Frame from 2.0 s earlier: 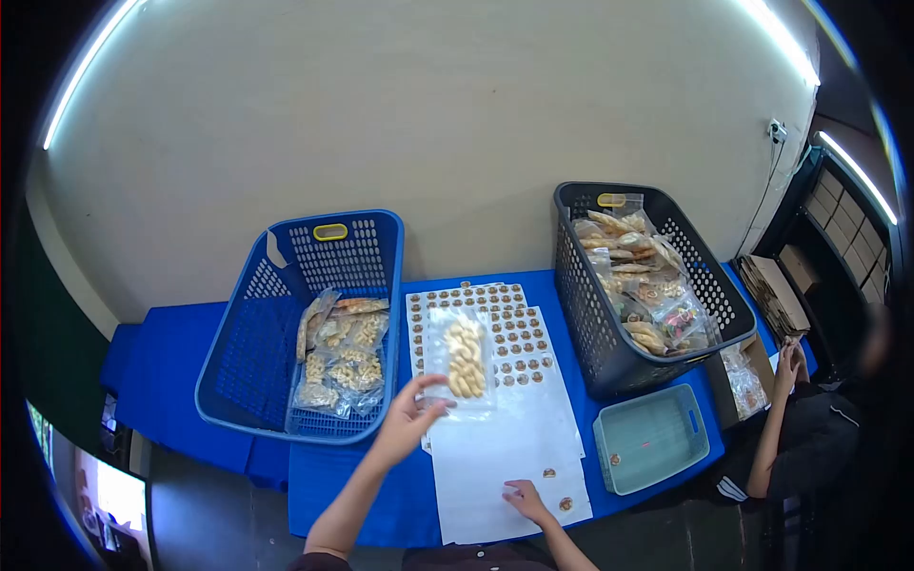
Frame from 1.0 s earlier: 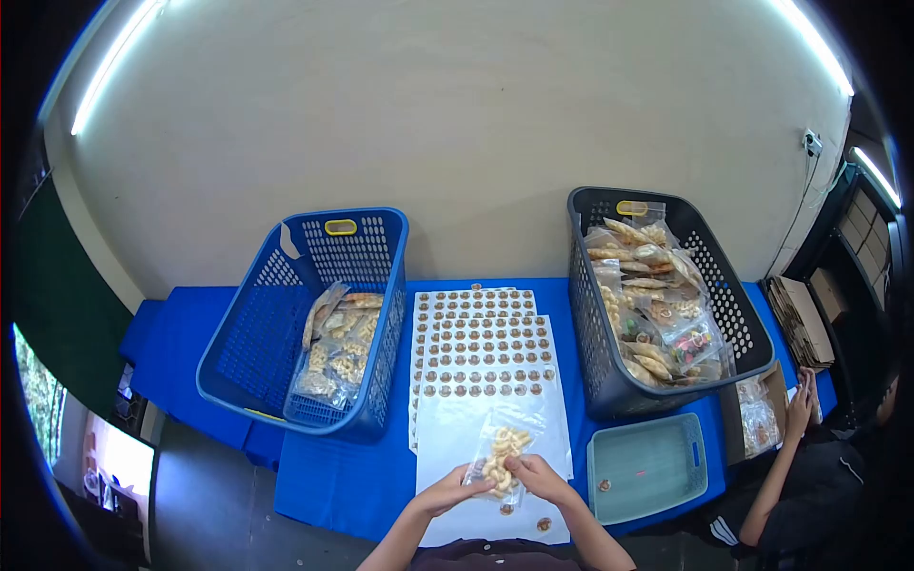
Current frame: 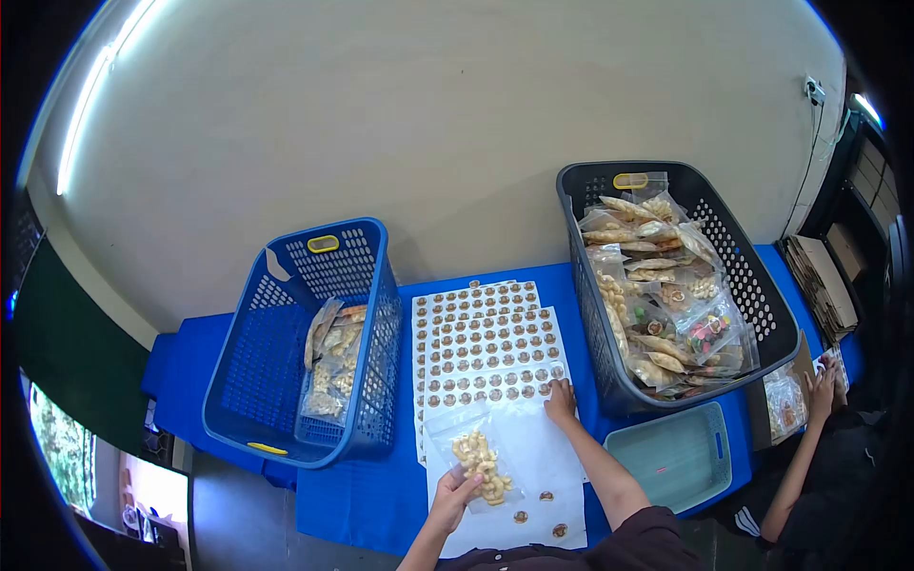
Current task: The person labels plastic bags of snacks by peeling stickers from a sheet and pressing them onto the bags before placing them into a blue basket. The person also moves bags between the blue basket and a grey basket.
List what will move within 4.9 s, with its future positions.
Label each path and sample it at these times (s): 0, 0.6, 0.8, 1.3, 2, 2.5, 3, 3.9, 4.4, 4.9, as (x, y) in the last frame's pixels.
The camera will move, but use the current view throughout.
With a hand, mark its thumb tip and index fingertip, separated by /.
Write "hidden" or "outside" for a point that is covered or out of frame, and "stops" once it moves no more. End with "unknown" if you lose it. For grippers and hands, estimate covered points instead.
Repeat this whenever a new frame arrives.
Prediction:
clear zip bag of cashews: (477, 461) (461, 473) (465, 476) (480, 479) (502, 508) (488, 504) (487, 506) (480, 508) (489, 507) (475, 503)
small round brown sticker: (544, 388) (557, 394) (553, 407) (553, 456) (501, 518) (488, 512) (485, 510) (481, 513) (492, 511) (477, 506)
left hand: (479, 476)/(479, 461) (465, 490)/(466, 475) (469, 491)/(471, 477) (482, 495)/(482, 476) (498, 523)/(500, 508) (494, 520)/(490, 504) (488, 523)/(486, 506) (472, 510)/(479, 498) (486, 527)/(486, 500) (470, 503)/(477, 493)
right hand: (549, 398)/(551, 388) (564, 382)/(563, 383) (562, 399)/(559, 400) (561, 454)/(559, 441) (512, 523)/(530, 503) (496, 514)/(521, 488) (482, 514)/(492, 498) (483, 528)/(491, 501) (501, 510)/(500, 499) (488, 521)/(488, 497)

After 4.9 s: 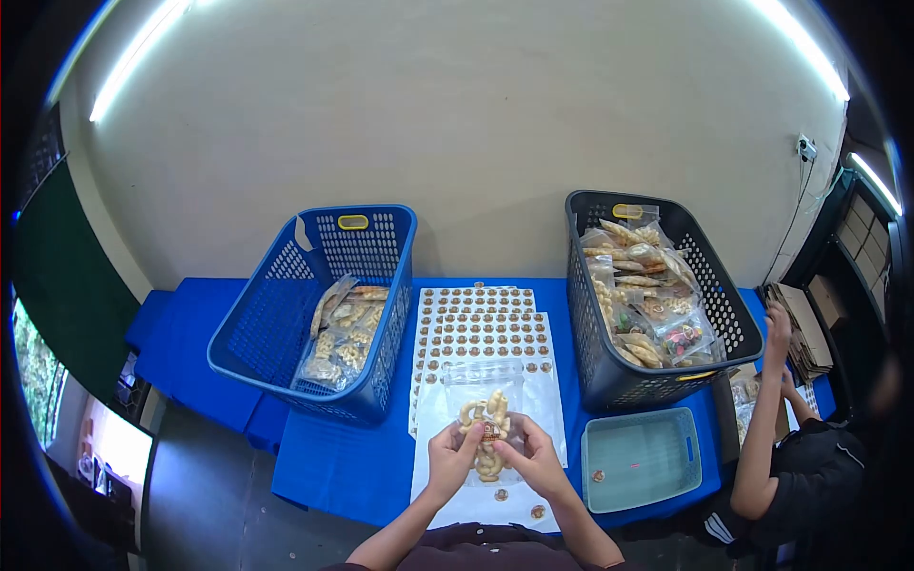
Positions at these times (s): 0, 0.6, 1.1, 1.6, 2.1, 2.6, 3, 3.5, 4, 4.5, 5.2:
clear zip bag of cashews: (486, 428) (476, 437) (480, 436) (483, 440) (489, 446) (496, 444) (502, 444) (485, 441) (486, 448) (431, 432) (475, 448)
small round brown sticker: (487, 433) (477, 442) (487, 441) (487, 445) (494, 449) (501, 451) (502, 451) (479, 453) hidden hidden (465, 459)
left hand: (481, 428)/(486, 424) (473, 434)/(475, 427) (484, 456)/(481, 439) (481, 448)/(485, 440) (488, 459)/(492, 444) (488, 450)/(494, 438) (466, 420)/(473, 412) (461, 412)/(466, 411) (487, 429)/(486, 433) (416, 397)/(417, 408) (470, 405)/(463, 393)
right hand: (499, 442)/(498, 423) (482, 454)/(486, 433) (497, 421)/(494, 430) (495, 435)/(491, 434) (500, 443)/(498, 440) (502, 460)/(504, 435) (511, 462)/(512, 439) (509, 460)/(517, 429) (495, 447)/(505, 446) (451, 464)/(461, 458) (511, 445)/(509, 447)

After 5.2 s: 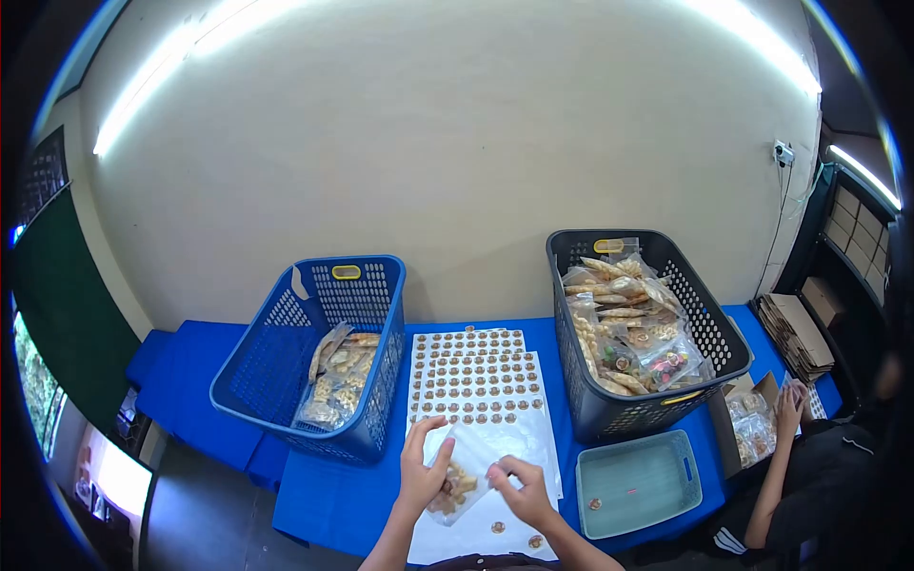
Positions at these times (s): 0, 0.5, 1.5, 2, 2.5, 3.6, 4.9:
clear zip bag of cashews: (457, 477) (468, 467) (427, 478) (377, 472) (426, 479) (453, 469) (615, 352)
left hand: (451, 437)/(444, 427) (464, 475)/(468, 457) (416, 454)/(414, 462) (337, 428)/(356, 443) (417, 449)/(433, 451) (451, 479)/(457, 474) (360, 474)/(365, 463)
right hand: (492, 473)/(490, 475) (472, 482)/(485, 458) (463, 487)/(465, 481) (498, 470)/(488, 494) (466, 498)/(450, 505) (469, 513)/(470, 512) (571, 394)/(588, 372)

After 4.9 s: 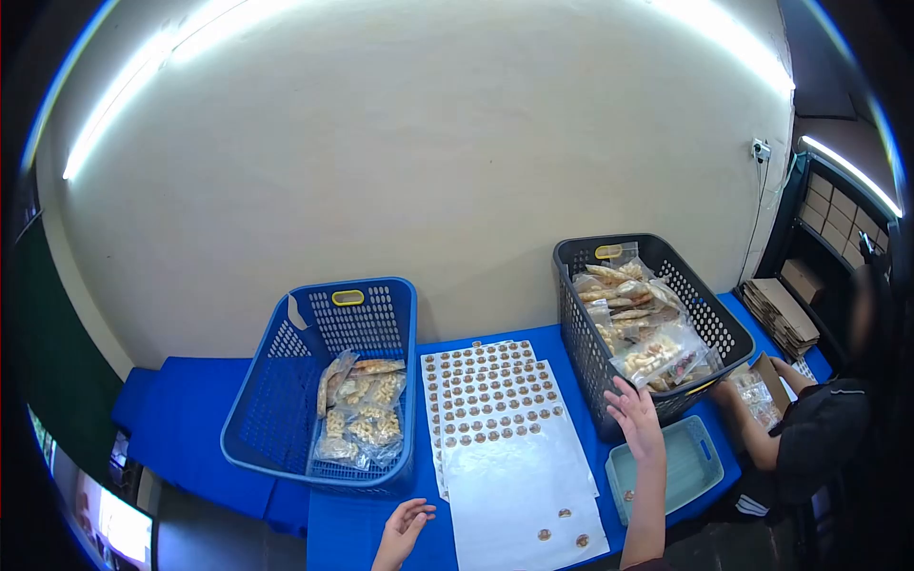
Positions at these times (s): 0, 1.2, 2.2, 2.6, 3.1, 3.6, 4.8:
clear zip bag of cashews: (374, 427) (374, 427) (372, 423) (369, 415) (364, 347) (484, 455) (368, 503)
left hand: (424, 515)/(425, 502) (382, 451)/(386, 438) (378, 453)/(381, 438) (370, 420)/(371, 416) (364, 359)/(360, 352) (462, 520)/(464, 489) (364, 517)/(355, 503)
right hand: (627, 399)/(632, 376) (547, 519)/(560, 507) (550, 516)/(565, 502) (546, 520)/(557, 511) (518, 512)/(522, 513) (496, 481)/(487, 475) (530, 440)/(537, 429)

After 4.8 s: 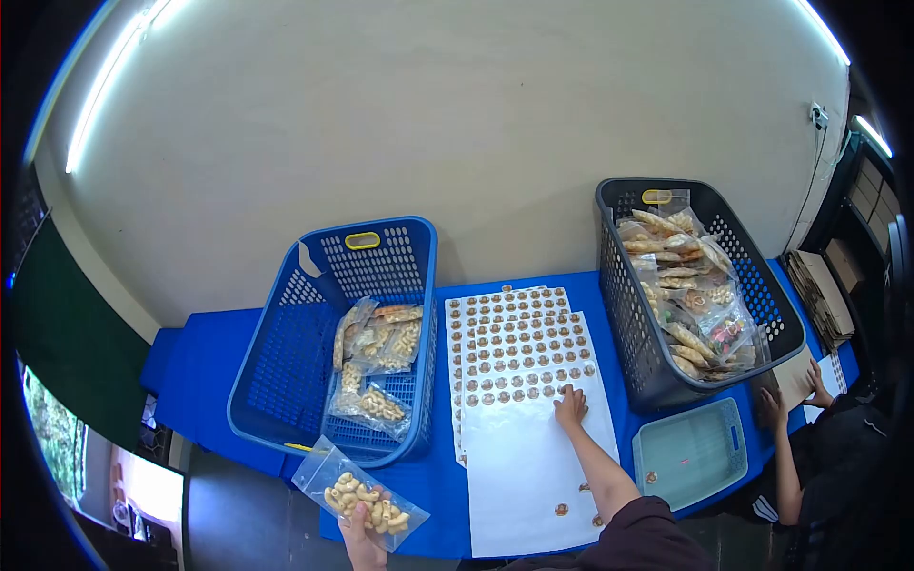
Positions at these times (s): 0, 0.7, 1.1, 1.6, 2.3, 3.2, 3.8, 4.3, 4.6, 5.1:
clear zip bag of cashews: (360, 498) (447, 484) (516, 467) (541, 478) (538, 481) (537, 482) (554, 486) (558, 482) stops
small round brown sticker: (563, 390) (580, 420) (603, 456) (550, 494) (547, 496) (544, 494) (555, 494) (557, 493) (562, 497) (566, 501)
left hand: (359, 507)/(354, 487) (457, 498)/(439, 470) (515, 479)/(515, 462) (526, 486)/(538, 474) (529, 489)/(537, 476) (535, 494)/(536, 479) (547, 502)/(545, 481) (551, 488)/(552, 477) (547, 494)/(547, 483) (556, 506)/(556, 481)
right hand: (557, 404)/(565, 392) (576, 421)/(578, 419) (610, 448)/(601, 442) (560, 489)/(569, 469) (556, 490)/(579, 470) (552, 491)/(579, 473) (556, 489)/(560, 478) (563, 483)/(561, 474) stops

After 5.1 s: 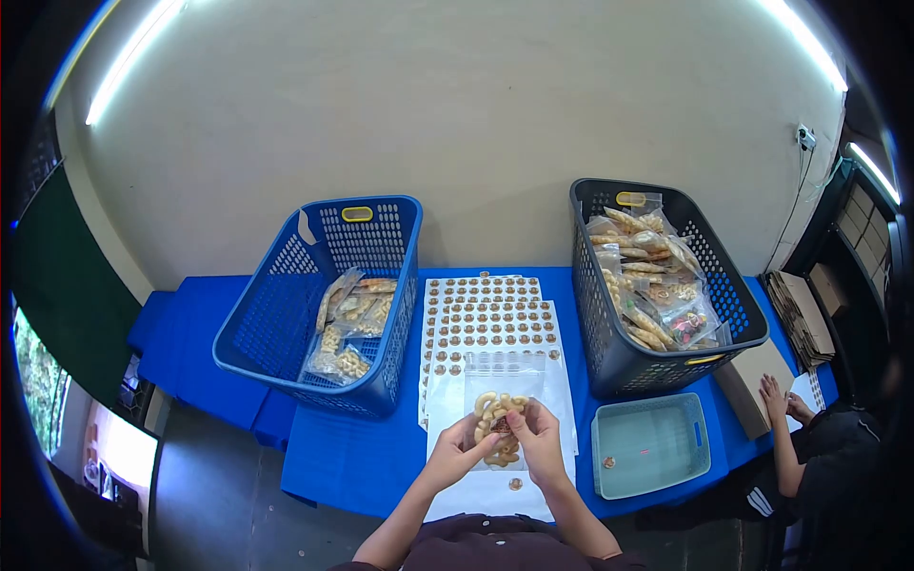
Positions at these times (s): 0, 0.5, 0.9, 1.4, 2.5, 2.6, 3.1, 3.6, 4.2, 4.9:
clear zip bag of cashews: (503, 417) (497, 418) (494, 417) (501, 417) (503, 417) (499, 420) (489, 427) (470, 423) (455, 434) (437, 425)
small round brown sticker: (503, 425) (496, 421) (493, 424) (500, 423) (501, 424) (499, 426) (489, 436) (470, 432) hidden hidden
left hand: (496, 436)/(498, 415) (483, 420)/(491, 418) (482, 421)/(486, 417) (497, 434)/(497, 422) (494, 423)/(494, 429) (490, 427)/(488, 433) (475, 411)/(479, 406) (433, 381)/(450, 389) (448, 402)/(449, 410) (418, 386)/(422, 397)
right hand: (506, 416)/(507, 407) (500, 431)/(502, 406) (492, 436)/(497, 405) (505, 433)/(505, 407) (503, 428)/(504, 411) (498, 435)/(503, 415) (500, 442)/(495, 425) (492, 436)/(489, 424) (466, 433)/(477, 432) (462, 454)/(468, 453)

